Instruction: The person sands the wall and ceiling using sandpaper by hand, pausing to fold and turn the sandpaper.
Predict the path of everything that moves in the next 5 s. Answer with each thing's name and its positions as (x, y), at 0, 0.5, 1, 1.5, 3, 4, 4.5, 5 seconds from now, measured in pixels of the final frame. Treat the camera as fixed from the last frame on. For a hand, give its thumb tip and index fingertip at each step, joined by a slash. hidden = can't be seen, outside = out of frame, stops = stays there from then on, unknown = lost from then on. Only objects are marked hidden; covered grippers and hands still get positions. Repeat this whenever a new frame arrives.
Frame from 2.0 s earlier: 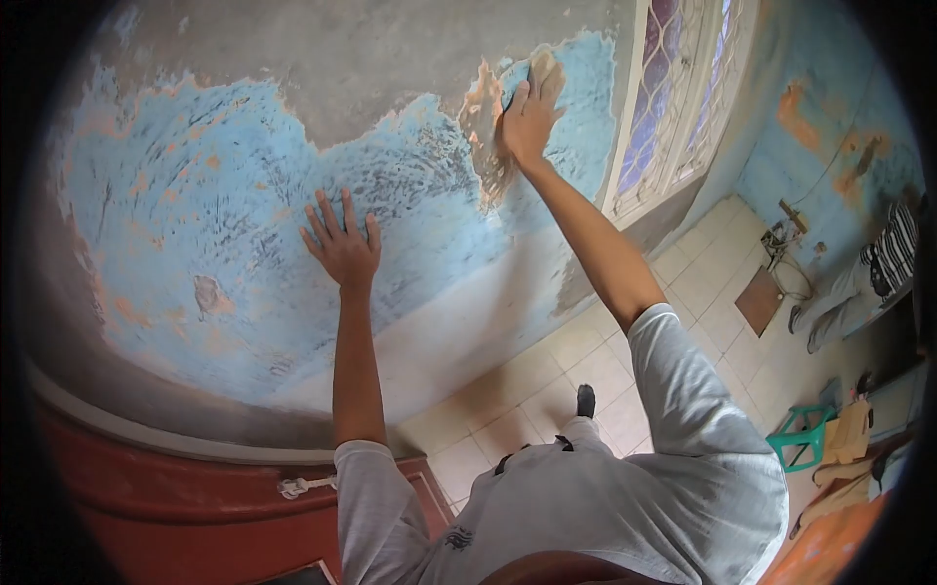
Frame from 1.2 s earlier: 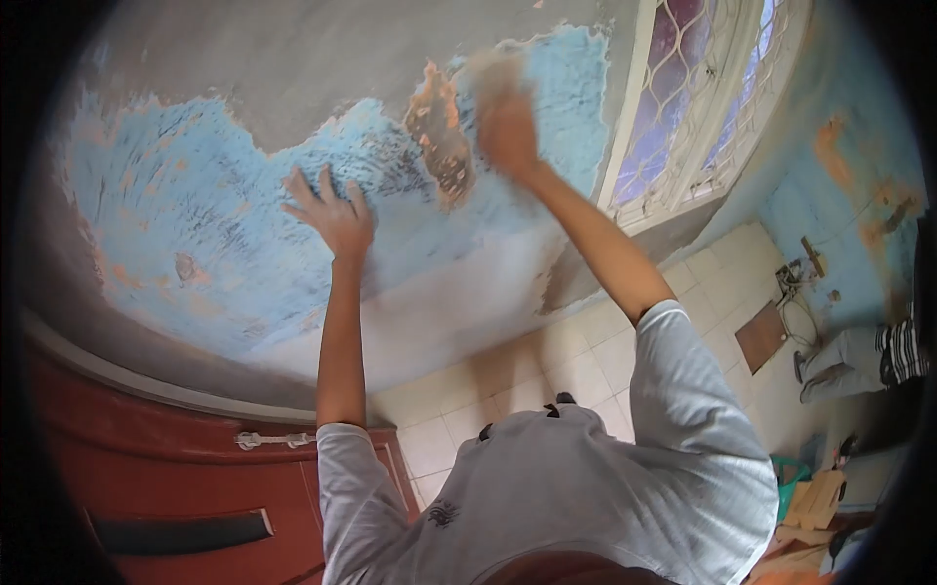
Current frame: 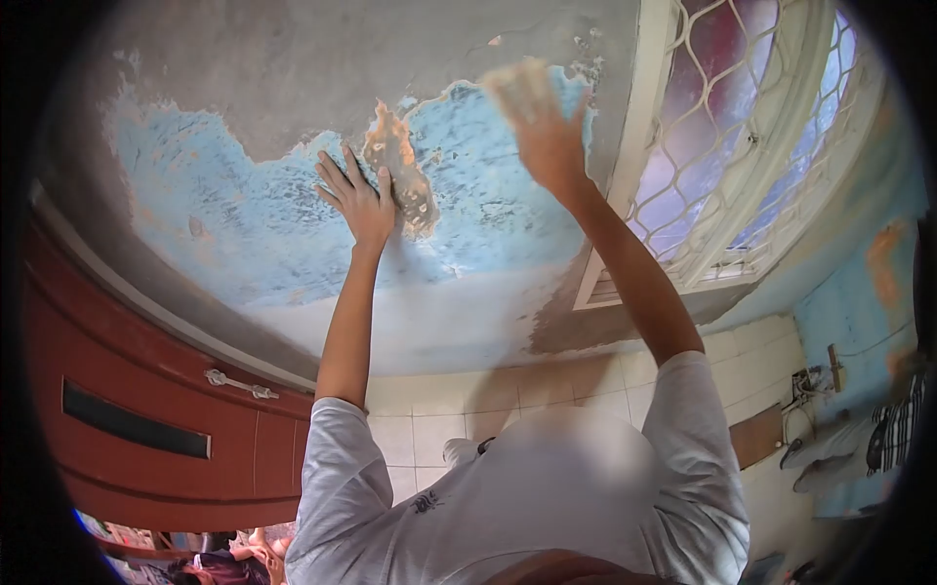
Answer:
folded sandpaper sheet: (520, 91) (548, 79) (545, 87) (552, 81) (493, 348) (537, 353) (527, 343) (499, 308)
left hand: (384, 169)/(345, 146) (385, 171)/(344, 154) (385, 172)/(344, 153) (386, 171)/(344, 151) (482, 349)/(482, 329) (534, 367)/(533, 361) (519, 356)/(510, 323) (489, 335)/(484, 297)
right hand: (527, 120)/(497, 87) (527, 112)/(527, 66) (531, 116)/(526, 71) (533, 111)/(525, 68) (502, 351)/(504, 335) (539, 352)/(540, 344) (517, 347)/(530, 327) (490, 308)/(500, 291)

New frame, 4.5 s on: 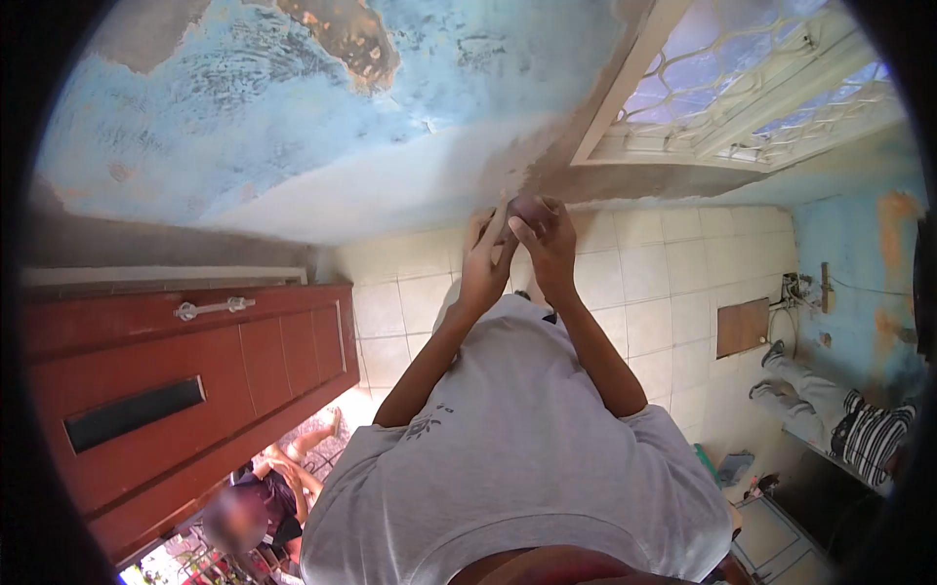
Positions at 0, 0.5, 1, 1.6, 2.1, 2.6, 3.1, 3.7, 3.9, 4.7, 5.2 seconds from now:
folded sandpaper sheet: (526, 218) (488, 175) (514, 94) outside outside outside outside outside outside outside outside
left hand: (516, 234)/(502, 193) (476, 210)/(468, 161) (400, 154)/(383, 115) (316, 42)/(287, 22) unknown
right hand: (514, 225)/(529, 197) (475, 175)/(488, 151) (524, 110)/(501, 78) outside outside outside outside outside outside outside outside

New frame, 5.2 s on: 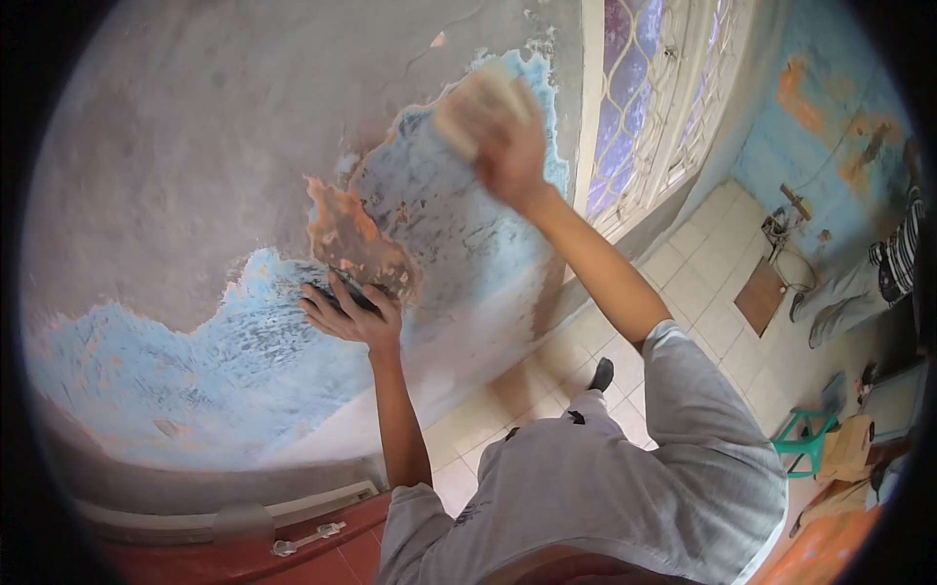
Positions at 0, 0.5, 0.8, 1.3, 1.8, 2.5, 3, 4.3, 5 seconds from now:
folded sandpaper sheet: (480, 110) (502, 86) (483, 98) (451, 122) (444, 128) (446, 133) (445, 134) (529, 360) (538, 296)
right hand: (481, 133)/(457, 107) (492, 127)/(462, 96) (486, 121)/(464, 90) (459, 149)/(430, 130) (465, 146)/(435, 127) (457, 166)/(427, 152) (455, 162)/(421, 147) (536, 368)/(528, 335) (563, 287)/(535, 280)

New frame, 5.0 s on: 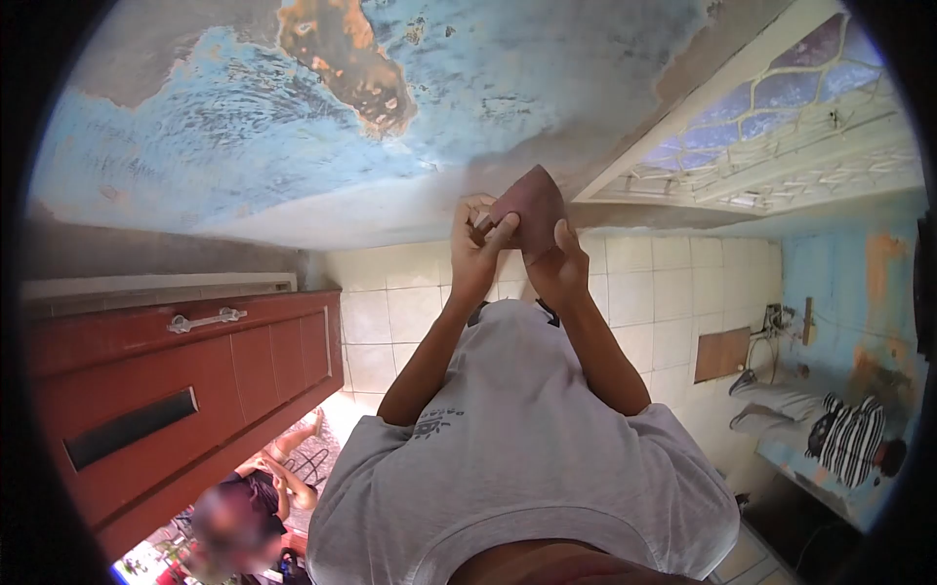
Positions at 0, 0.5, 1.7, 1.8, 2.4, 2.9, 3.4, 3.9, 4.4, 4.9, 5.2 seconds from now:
folded sandpaper sheet: (529, 211) (512, 202) outside outside outside outside outside outside outside outside outside
left hand: (513, 217)/(498, 200) (498, 217)/(482, 223) (310, 103)/(287, 89) (308, 102)/(286, 88) (307, 102)/(283, 90) (307, 103)/(289, 89) (310, 103)/(289, 77) (309, 102)/(288, 75) (309, 104)/(290, 77) stops
right hand: (560, 222)/(539, 190) (507, 206)/(503, 192) outside outside outside (508, 6)/outside outside outside outside outside (428, 15)/outside

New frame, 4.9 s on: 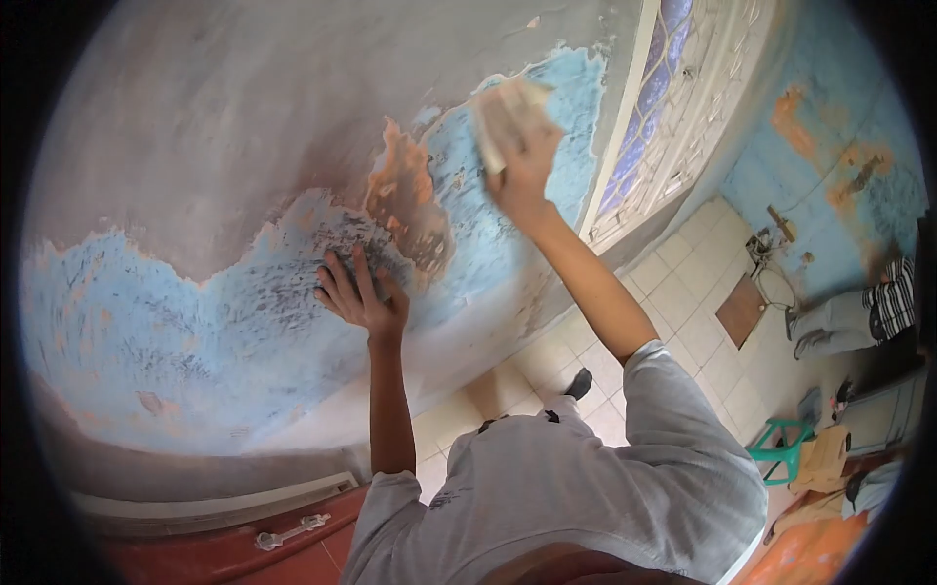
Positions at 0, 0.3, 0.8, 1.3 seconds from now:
folded sandpaper sheet: (508, 118) (477, 146) (479, 139) (488, 134)
right hand: (483, 139)/(482, 109) (464, 164)/(438, 145) (478, 154)/(456, 130) (484, 150)/(465, 121)

